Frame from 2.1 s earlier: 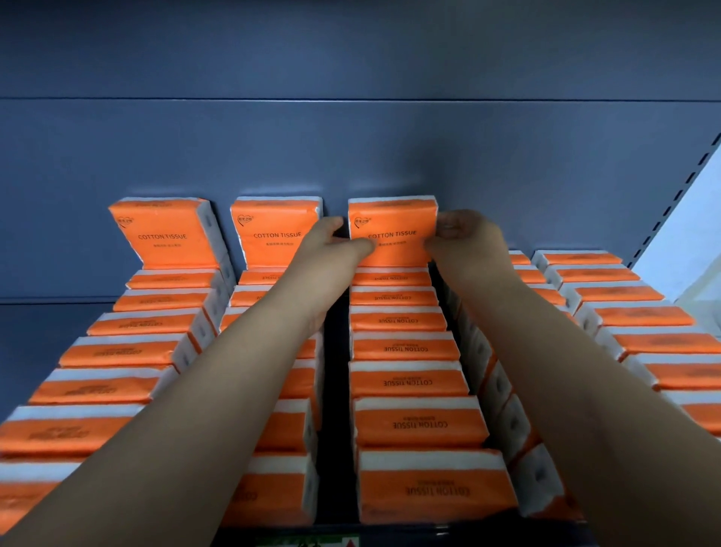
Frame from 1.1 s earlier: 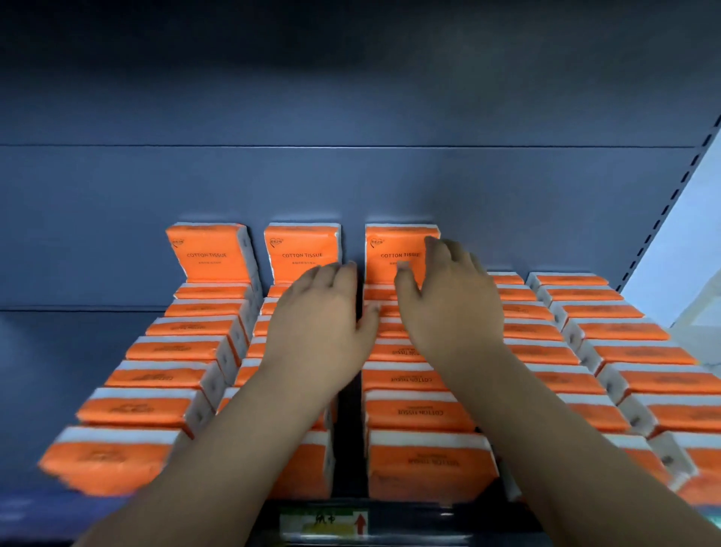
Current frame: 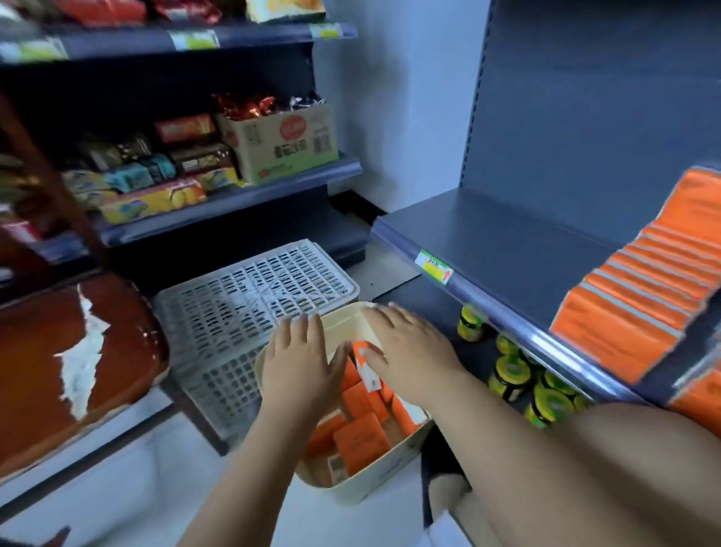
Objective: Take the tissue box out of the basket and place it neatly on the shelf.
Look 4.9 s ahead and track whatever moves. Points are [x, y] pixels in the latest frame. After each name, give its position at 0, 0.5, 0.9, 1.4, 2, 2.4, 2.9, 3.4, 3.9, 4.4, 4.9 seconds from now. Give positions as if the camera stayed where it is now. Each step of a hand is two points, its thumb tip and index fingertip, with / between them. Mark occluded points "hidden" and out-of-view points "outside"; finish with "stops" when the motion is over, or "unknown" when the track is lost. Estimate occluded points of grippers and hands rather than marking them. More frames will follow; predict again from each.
orange tissue pack: [408, 415] [408, 415] [396, 396] [387, 399] [410, 329] [514, 258] outside outside outside outside outside
orange tissue pack: [366, 364] [366, 364] [366, 364] [365, 353] [363, 309] [415, 234] outside outside outside outside outside
left hand: [346, 339]/[313, 316] [344, 399]/[327, 389] [372, 386]/[357, 386] [367, 365]/[363, 368] [366, 332]/[361, 328] [429, 272]/[427, 270] outside outside outside outside outside
right hand: [362, 346]/[367, 307] [396, 383]/[403, 380] [407, 400]/[407, 403] [391, 403]/[390, 407] [415, 331]/[420, 343] [523, 270]/[525, 271] outside outside outside outside outside

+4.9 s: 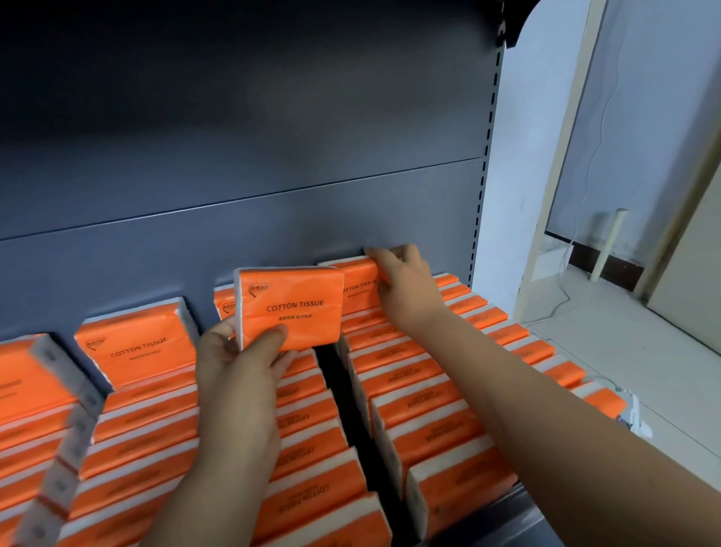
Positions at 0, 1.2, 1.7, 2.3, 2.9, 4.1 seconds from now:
orange tissue pack: [290, 308] [284, 300] [289, 301] [315, 291] [441, 268] [442, 257]
left hand: [279, 328]/[263, 313] [270, 321]/[249, 303] [275, 321]/[254, 305] [303, 310]/[274, 287] [434, 303]/[443, 287] [410, 249]/[443, 265]
right hand: [390, 279]/[371, 247] [391, 268]/[384, 250] [395, 273]/[386, 254] [368, 312]/[348, 306] [480, 270]/[470, 263] [463, 266]/[460, 254]

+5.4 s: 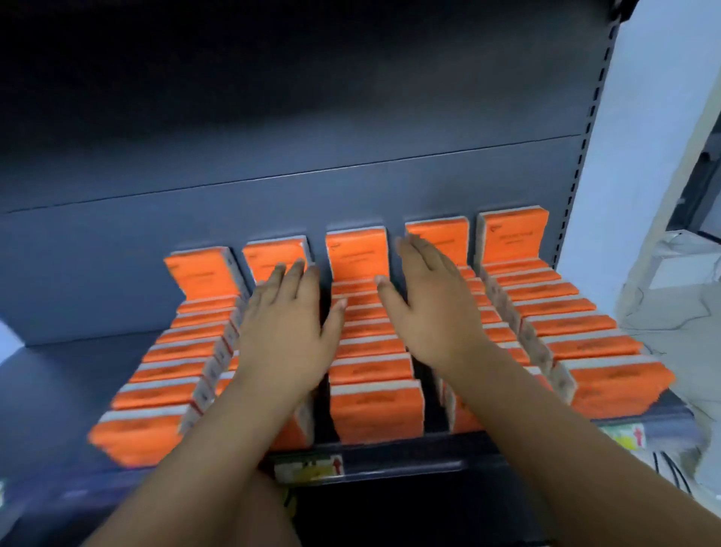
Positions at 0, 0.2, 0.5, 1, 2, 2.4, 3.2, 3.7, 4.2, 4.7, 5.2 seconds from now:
orange tissue pack: hidden hidden hidden outside outside outside outside [122, 267] [173, 265] [192, 281] [198, 287]
orange tissue pack: hidden hidden hidden hidden outside outside outside [221, 234] [256, 246] [246, 262] [248, 267]
left hand: [338, 301]/[309, 277] [210, 352]/[181, 322] outside outside outside outside outside [87, 295]/[91, 285] [142, 282]/[142, 267] [162, 289]/[162, 274] [165, 294]/[171, 288]
right hand: [384, 277]/[403, 246] [258, 324]/[287, 273] outside outside outside outside outside/[14, 383] [228, 251]/[256, 222] [263, 236]/[260, 213] [253, 248]/[246, 228] [254, 259]/[241, 234]

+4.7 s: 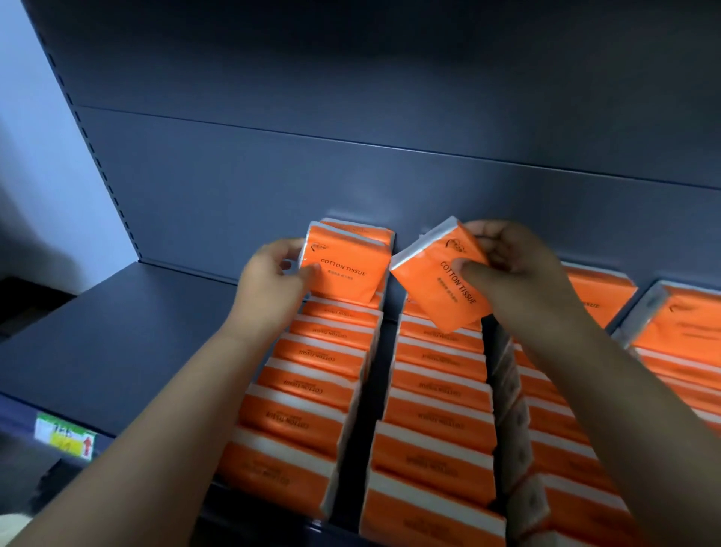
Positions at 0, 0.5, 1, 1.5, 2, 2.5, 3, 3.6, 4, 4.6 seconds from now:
orange tissue pack: [444, 275] [447, 284] [446, 300] [455, 290] [464, 295] [454, 294] stops
left hand: [313, 265]/[318, 247] [310, 270]/[317, 264] [316, 267]/[314, 260] [381, 276]/[385, 261] [425, 318]/[435, 299] [433, 323]/[438, 278] [451, 312]/[427, 275] [444, 323]/[451, 295] [441, 356]/[429, 299] [199, 467]/[133, 382]
right hand: [460, 259]/[462, 229] [456, 275]/[454, 236] [451, 289]/[448, 252] [477, 307]/[473, 260] [502, 295]/[514, 267] [509, 310]/[489, 280] [507, 310]/[484, 295] [500, 304]/[487, 303] [491, 312]/[497, 290] [210, 454]/[257, 334]

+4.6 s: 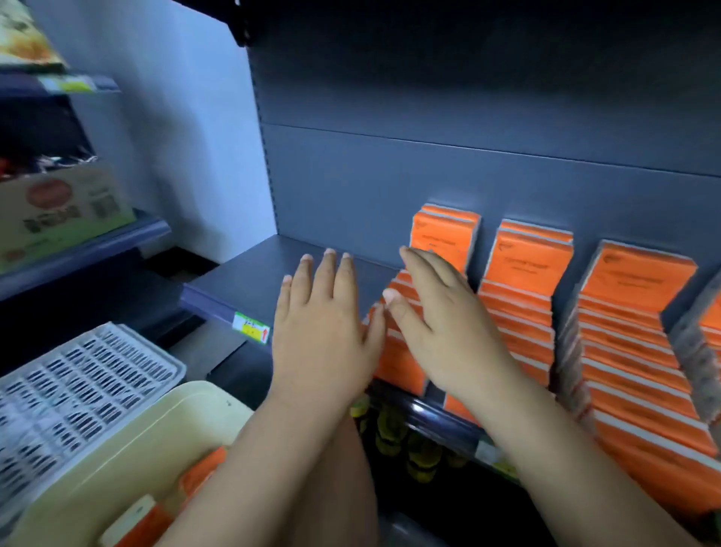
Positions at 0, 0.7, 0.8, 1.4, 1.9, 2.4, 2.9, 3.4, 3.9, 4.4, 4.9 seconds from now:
orange tissue pack: hidden outside outside outside outside [157, 526] [139, 417] [324, 297] [667, 300] [672, 291] [655, 295]
orange tissue pack: hidden outside outside outside outside [197, 503] [178, 388] [394, 299] outside outside outside
left hand: [376, 305]/[338, 266] [73, 517]/[27, 501] [99, 525]/[62, 511] [174, 543]/outside outside [145, 524]/[146, 536] [117, 432]/[120, 420] [303, 316]/[314, 288] [628, 314]/[675, 288] [623, 280]/[663, 269] [622, 274]/[650, 261]
right hand: [391, 288]/[404, 248] [122, 497]/[152, 461] [151, 503]/[183, 477] [220, 522]/[226, 534] [207, 536]/outside [203, 478]/[206, 499] [173, 397]/[193, 378] [400, 314]/[404, 291] outside outside outside

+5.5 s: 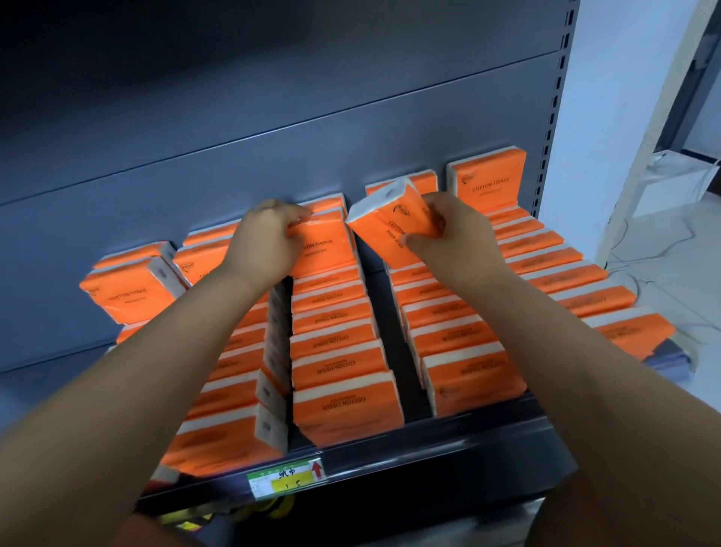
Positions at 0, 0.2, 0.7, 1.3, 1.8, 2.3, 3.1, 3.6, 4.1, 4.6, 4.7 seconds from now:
orange tissue pack: [320, 242] [319, 241] [303, 243] [303, 243] [303, 243] [303, 243] [303, 243] [303, 243] hidden hidden hidden
orange tissue pack: [394, 223] [392, 224] [390, 221] [423, 209] [411, 214] [413, 214] [404, 219] hidden hidden hidden hidden
left hand: [287, 237]/[304, 212] [293, 235]/[305, 211] [358, 240]/[367, 209] [373, 202]/[392, 218] [382, 206]/[393, 219] [391, 221]/[395, 229] [299, 311]/[263, 266] outside outside outside outside
right hand: [410, 232]/[411, 208] [408, 230]/[409, 207] [405, 231]/[412, 211] [452, 186]/[466, 165] [442, 216]/[433, 204] [438, 212]/[434, 213] [324, 274]/[346, 233] outside outside outside outside

